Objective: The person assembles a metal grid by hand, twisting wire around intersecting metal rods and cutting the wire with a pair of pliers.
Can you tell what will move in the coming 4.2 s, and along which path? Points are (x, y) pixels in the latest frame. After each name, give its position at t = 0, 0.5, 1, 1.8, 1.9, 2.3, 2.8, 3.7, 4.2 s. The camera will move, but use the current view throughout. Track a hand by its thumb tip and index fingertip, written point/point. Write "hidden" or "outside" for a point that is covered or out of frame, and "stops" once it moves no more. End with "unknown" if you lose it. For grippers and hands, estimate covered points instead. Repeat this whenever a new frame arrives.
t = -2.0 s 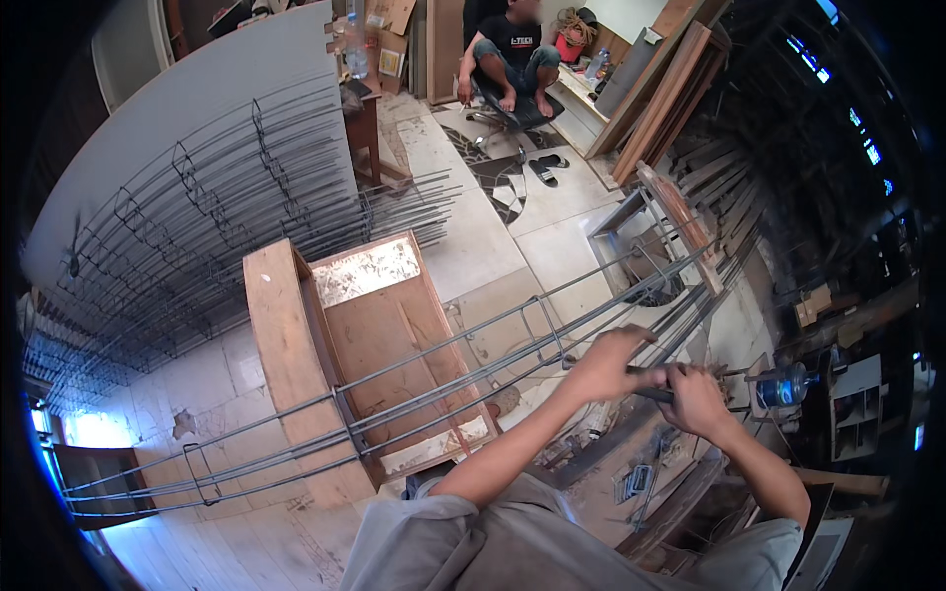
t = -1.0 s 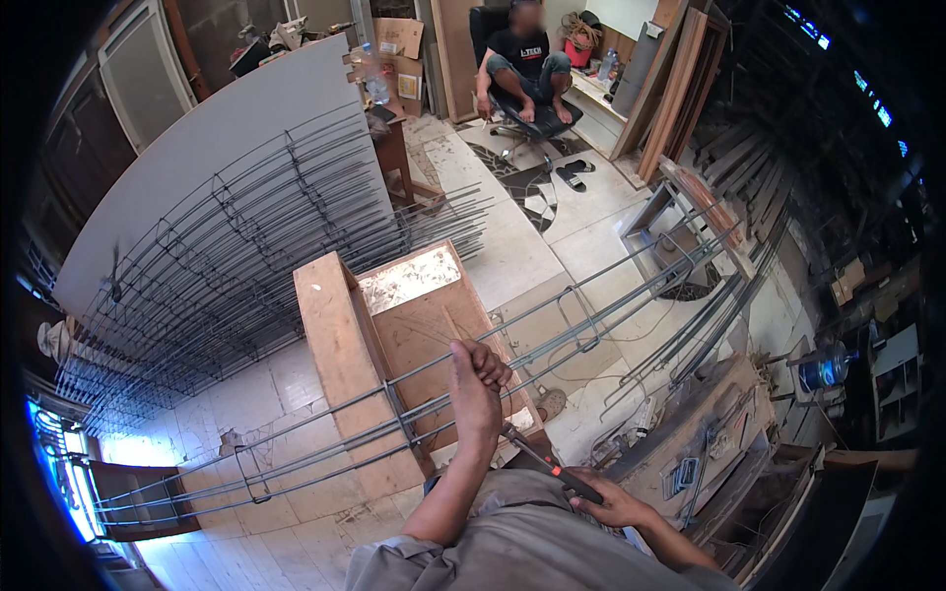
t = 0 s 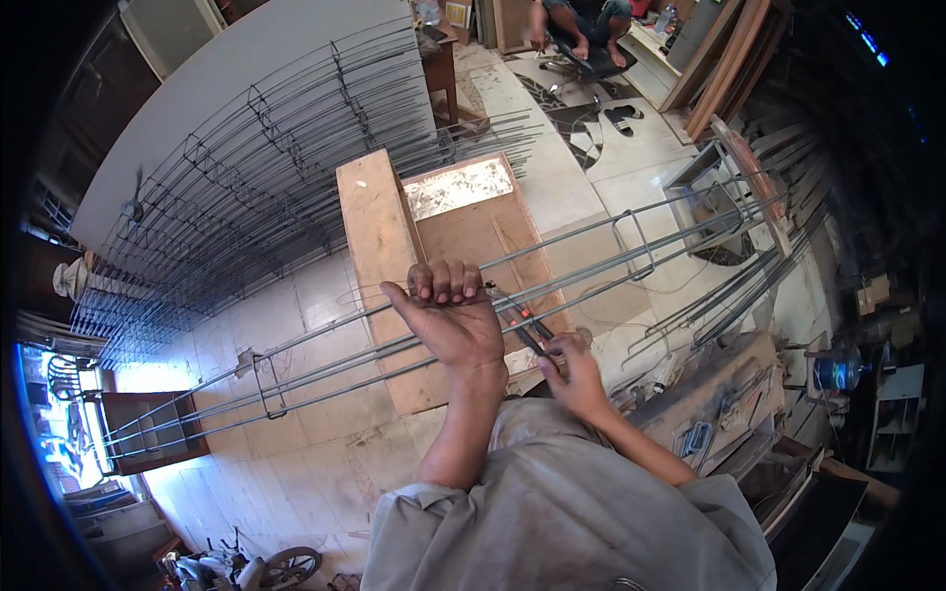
black pliers with red-marked handles: (522, 319) (537, 325) (550, 333) (543, 315) stops
long thin tie wire: (488, 291) (587, 341) (660, 341) (759, 322) (766, 314) (757, 298) (760, 286) (770, 271) (768, 274)
left hand: (378, 281)/(422, 296) (505, 275)/(531, 307) (574, 270)/(588, 294) (756, 333)/(746, 320) (770, 321)/(751, 315) (754, 291)/(743, 301) (766, 286)/(756, 287) (769, 268)/(763, 270) (766, 275)/(759, 276)
right hand: (541, 363)/(550, 342) (602, 374)/(591, 371) (665, 379)/(668, 368) (771, 316)/(760, 322) (778, 307)/(766, 313) (765, 299)/(758, 293) (763, 285)/(756, 286) (769, 280)/(768, 264) (770, 275)/(772, 272)

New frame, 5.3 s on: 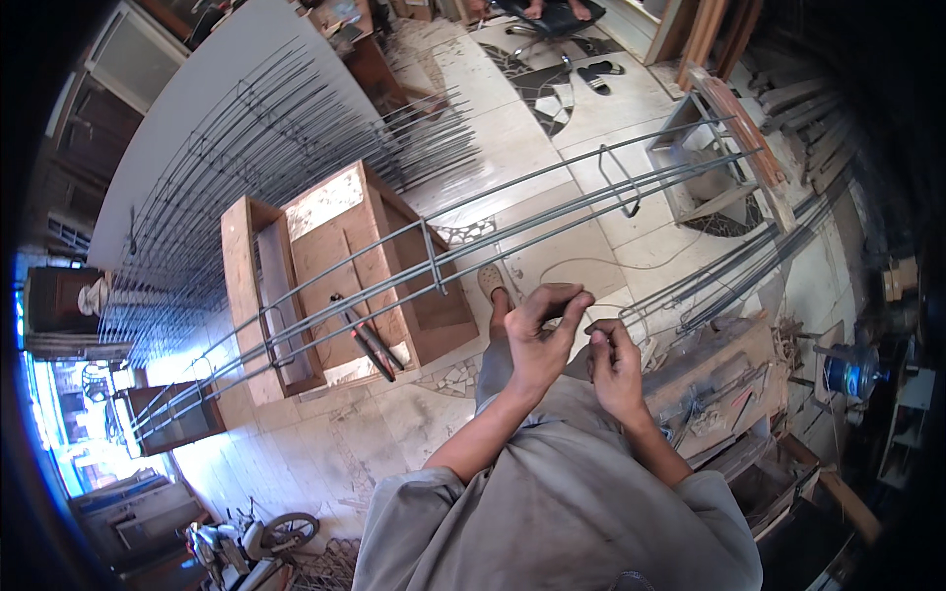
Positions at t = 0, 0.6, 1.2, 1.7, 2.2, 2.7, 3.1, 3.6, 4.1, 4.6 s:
long thin tie wire: (600, 307) (616, 291) (585, 223) (600, 225) (598, 231) (575, 250) (577, 255) (575, 264) (579, 264) (604, 309)
long rebar cage frame: (473, 241) (473, 241) (482, 234) (486, 229) (485, 239) (440, 260) (447, 251) (450, 252) (461, 260) (461, 260)
left hand: (579, 298)/(576, 292) (601, 275)/(580, 237) (572, 222)/(551, 212) (558, 207)/(538, 208) (555, 219)/(535, 211) (554, 212)/(529, 223) (551, 192)/(529, 202) (551, 216)/(528, 207) (382, 369)/(368, 374) (396, 356)/(378, 353)
right hand: (595, 332)/(590, 333) (622, 313)/(617, 321) (597, 222)/(580, 221) (595, 222)/(584, 230) (590, 225)/(582, 230) (598, 221)/(583, 227) (605, 223)/(590, 228) (602, 226)/(589, 227) (596, 239)/(584, 238) (624, 313)/(617, 310)

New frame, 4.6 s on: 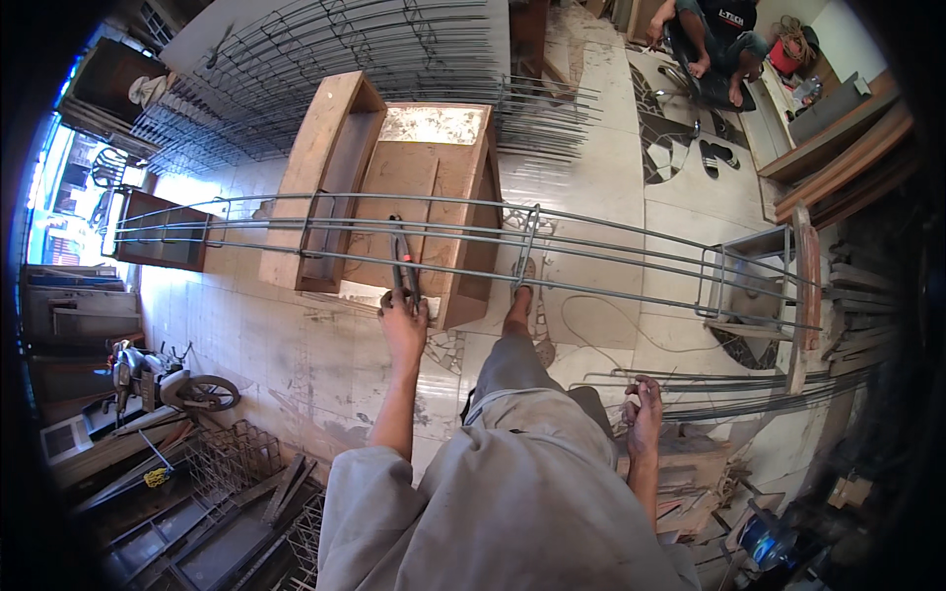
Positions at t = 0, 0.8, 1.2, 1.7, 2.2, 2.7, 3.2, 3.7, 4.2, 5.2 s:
thin wooden stick: (427, 219) (416, 236) (393, 327) (495, 328) (623, 301) (636, 296) stops
long thin tie wire: (628, 371) (659, 391) (683, 401) (527, 323) (643, 306) (651, 298) (664, 322) (713, 332) stops
left hand: (420, 303)/(405, 291) (396, 297)/(382, 295) (358, 371)/(351, 367) (425, 361)/(412, 343) (524, 301)/(534, 272) (518, 294)/(517, 278) (513, 291)/(515, 278) (504, 286)/(507, 276) stops
right hand: (643, 384)/(638, 378) (663, 412)/(656, 406) (693, 413)/(690, 408) (527, 368)/(505, 332) (658, 336)/(648, 306) (637, 332)/(627, 295) (645, 329)/(665, 312) (713, 324)/(715, 324) (712, 325)/(717, 323) (721, 318)/(715, 316)

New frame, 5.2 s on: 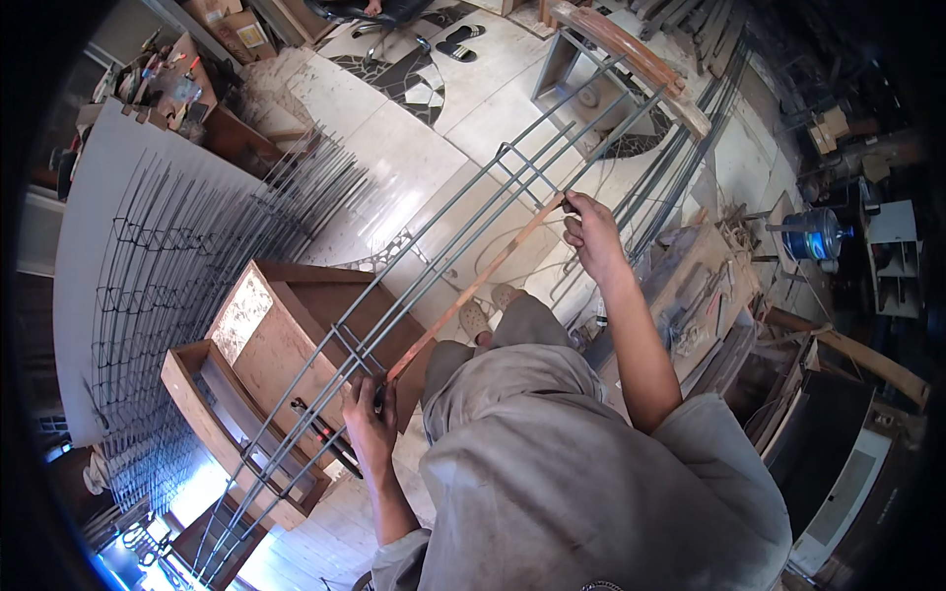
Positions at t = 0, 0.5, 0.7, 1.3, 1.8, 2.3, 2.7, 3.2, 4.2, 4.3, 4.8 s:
thin wooden stick: (473, 290) (472, 290) (472, 290) (469, 292) (468, 292) (451, 306) (436, 314) (445, 310) (372, 508) (383, 501) (358, 468)
long thin tie wire: (566, 211) (571, 211) (570, 212) (564, 208) (565, 205) (570, 208) (577, 204) (581, 197) hidden hidden hidden
left hand: (386, 386)/(381, 377) (387, 385)/(380, 377) (388, 385)/(381, 379) (388, 385)/(381, 377) (391, 383)/(383, 376) (398, 383)/(390, 372) (403, 380)/(393, 371) (403, 380)/(391, 370) (458, 512)/(462, 513) (469, 508)/(472, 509) (400, 492)/(404, 494)
right hand: (567, 197)/(561, 198) (567, 200)/(568, 198) (567, 202)/(567, 200) (568, 193)/(563, 198) (565, 192)/(563, 197) (569, 189)/(568, 192) (577, 182)/(572, 185) (585, 176)/(569, 185) (625, 261)/(626, 265) (621, 275)/(622, 279) (610, 288)/(610, 293)

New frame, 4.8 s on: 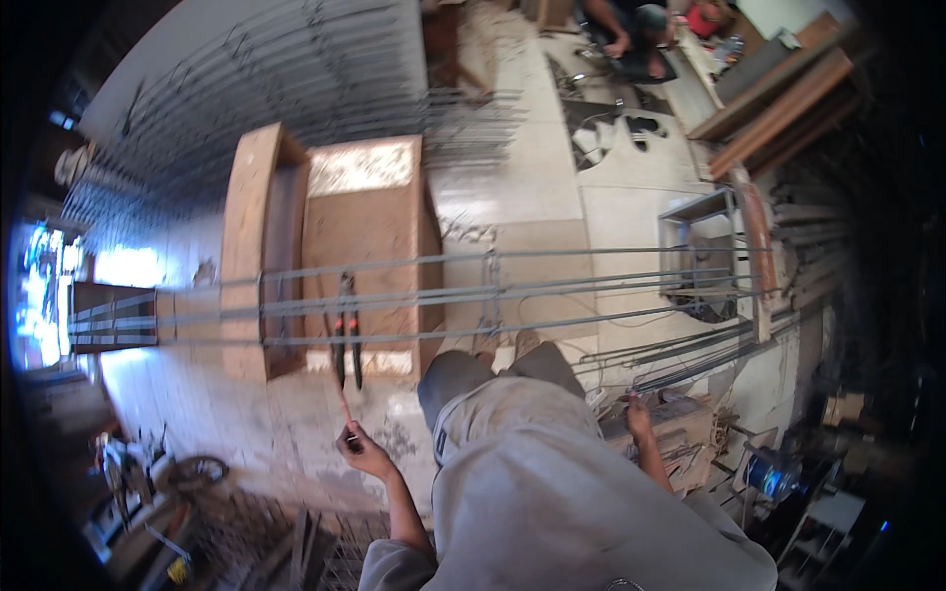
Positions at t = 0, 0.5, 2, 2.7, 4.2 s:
thin wooden stick: (337, 377) (312, 310) (336, 314) stops
long thin tie wire: hidden (596, 390) (668, 313) stops
left hand: (353, 426)/(351, 429) (328, 390)/(320, 390) (672, 305)/(666, 300) (675, 303)/(671, 297) (670, 311)/(675, 291)
right hand: (629, 395)/(623, 399) (598, 395)/(595, 397) (660, 324)/(656, 325) (663, 324)/(658, 325) (671, 329)/(678, 312)

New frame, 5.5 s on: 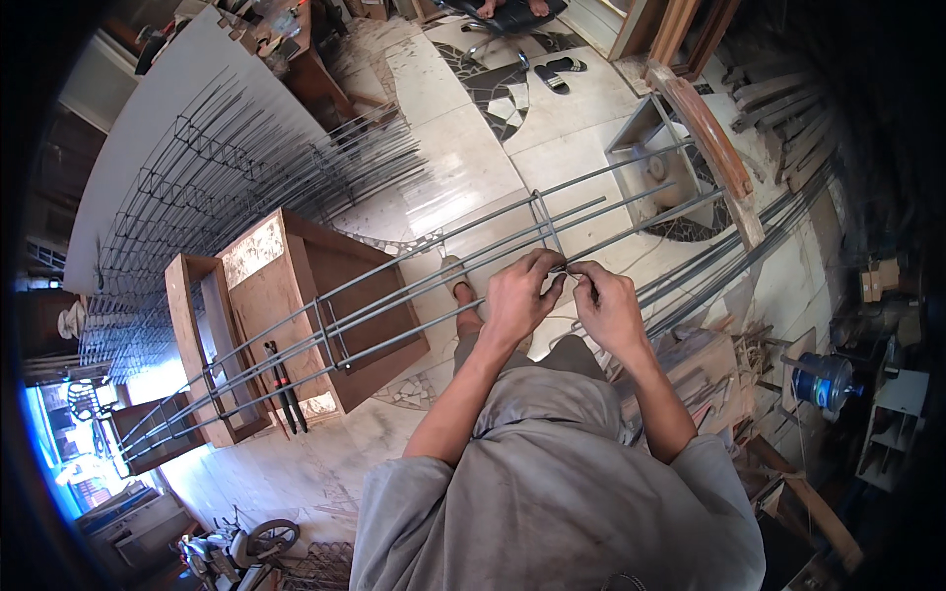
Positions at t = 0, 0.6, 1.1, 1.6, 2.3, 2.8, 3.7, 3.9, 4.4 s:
long thin tie wire: (568, 269) (570, 243) (558, 236) (557, 240) (562, 236) (575, 270) (557, 257) (560, 263) (561, 263)
left hand: (560, 277)/(560, 263) (570, 270)/(558, 265) (568, 269)/(554, 261) (569, 269)/(552, 260) (568, 263)/(548, 264) stops
right hand: (582, 281)/(576, 269) (585, 237)/(585, 215) (558, 220)/(552, 199) (560, 225)/(560, 205) (564, 209)/(567, 192) (594, 269)/(591, 258) (550, 274)/(550, 258) (559, 276)/(560, 260) (565, 272)/(564, 258)

